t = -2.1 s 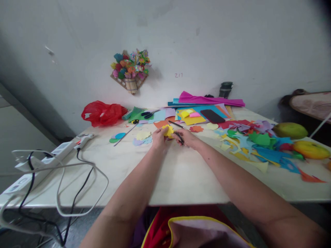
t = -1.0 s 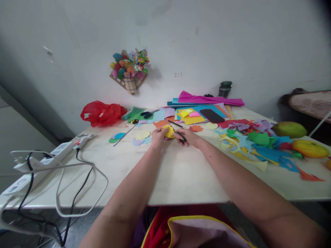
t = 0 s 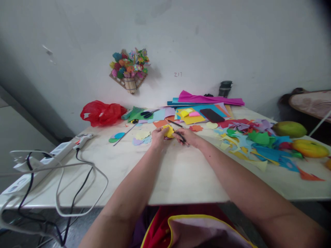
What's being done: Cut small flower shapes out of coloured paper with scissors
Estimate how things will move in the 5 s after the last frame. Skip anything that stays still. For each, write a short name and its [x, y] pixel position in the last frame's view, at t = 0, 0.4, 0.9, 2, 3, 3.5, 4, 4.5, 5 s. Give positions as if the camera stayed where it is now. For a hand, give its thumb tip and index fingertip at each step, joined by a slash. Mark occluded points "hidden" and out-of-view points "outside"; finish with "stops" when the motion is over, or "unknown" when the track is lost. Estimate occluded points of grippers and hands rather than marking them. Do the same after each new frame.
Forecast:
yellow paper flower cutout: [169, 131] [169, 131] [168, 131] [167, 131] [167, 131] [167, 131] [171, 133] [173, 134] [174, 135]
black-handled scissors: [178, 134] [178, 134] [178, 134] [180, 134] [179, 134] [179, 134] [181, 127] stops
left hand: [169, 127]/[166, 130] [170, 127]/[166, 130] [170, 126]/[166, 129] [170, 127]/[169, 130] [171, 127]/[169, 128] [170, 128]/[168, 129] [175, 132]/[173, 133] [177, 134]/[174, 134] [179, 137]/[178, 135]
right hand: [170, 135]/[176, 138] [171, 134]/[175, 137] [169, 135]/[174, 138] [172, 134]/[177, 137] [171, 135]/[175, 138] [171, 135]/[175, 138] [175, 132]/[178, 127] [179, 134]/[179, 127] [178, 133]/[178, 126]

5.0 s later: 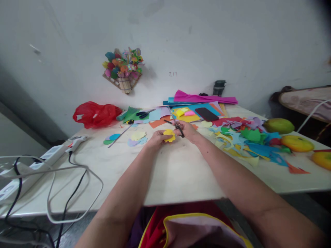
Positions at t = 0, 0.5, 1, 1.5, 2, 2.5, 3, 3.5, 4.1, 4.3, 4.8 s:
yellow paper flower cutout: [170, 135] [165, 130] [162, 128] stops
left hand: [174, 137]/[173, 135] [170, 130]/[168, 130] [166, 126]/[164, 128] [163, 127]/[163, 127] [164, 128]/[164, 127] [164, 128]/[164, 127] [165, 127]/[164, 128] [163, 127]/[164, 128] stops
right hand: [173, 132]/[173, 126] [170, 134]/[172, 127] [170, 132]/[173, 134] stops

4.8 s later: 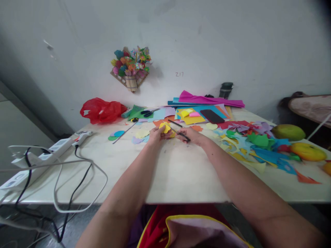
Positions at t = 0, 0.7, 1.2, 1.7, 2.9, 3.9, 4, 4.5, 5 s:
yellow paper flower cutout: [166, 128] [166, 129] [166, 129] [167, 129] [170, 130] [173, 136] stops
black-handled scissors: [180, 133] [181, 134] [181, 134] [181, 133] [183, 125] stops
left hand: [167, 125]/[168, 128] [166, 126]/[167, 127] [167, 126]/[167, 128] [167, 126]/[167, 127] [172, 129]/[171, 129] [177, 133]/[170, 135] [176, 133]/[169, 135] stops
right hand: [174, 136]/[177, 136] [174, 135]/[177, 137] [173, 137]/[178, 138] [174, 136]/[177, 137] [177, 130]/[180, 125] stops

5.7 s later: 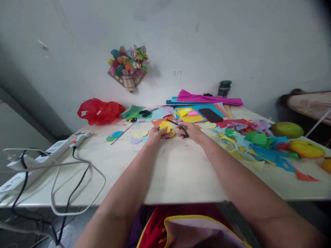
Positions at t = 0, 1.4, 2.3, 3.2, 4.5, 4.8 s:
black-handled scissors: [180, 127] [185, 135] [184, 135] [184, 132] [180, 126] [180, 129]
left hand: [169, 127]/[169, 127] [168, 132]/[168, 130] [168, 132]/[169, 130] [167, 132]/[168, 130] [170, 129]/[165, 132] [167, 129]/[162, 131]
right hand: [174, 132]/[177, 129] [180, 141]/[181, 139] [180, 141]/[180, 139] [179, 137]/[180, 136] [173, 132]/[176, 127] [174, 133]/[177, 133]

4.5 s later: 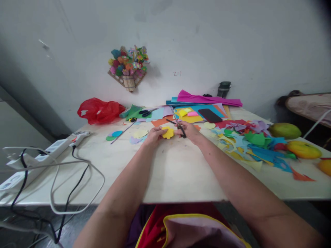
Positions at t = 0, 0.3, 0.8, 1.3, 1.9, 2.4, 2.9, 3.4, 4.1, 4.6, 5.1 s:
black-handled scissors: [179, 126] [179, 129] [178, 131] [177, 132] stops
right hand: [173, 132]/[175, 127] [174, 133]/[176, 133] [172, 136]/[175, 137] stops

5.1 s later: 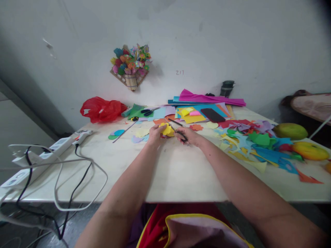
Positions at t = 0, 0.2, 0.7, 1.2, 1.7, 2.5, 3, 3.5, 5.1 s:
left hand: [169, 125]/[165, 127] [169, 125]/[166, 126] [168, 124]/[165, 126] [168, 124]/[165, 126] [168, 124]/[164, 126] [167, 123]/[164, 126] [168, 122]/[165, 126] [165, 119]/[164, 125] [169, 124]/[165, 130]

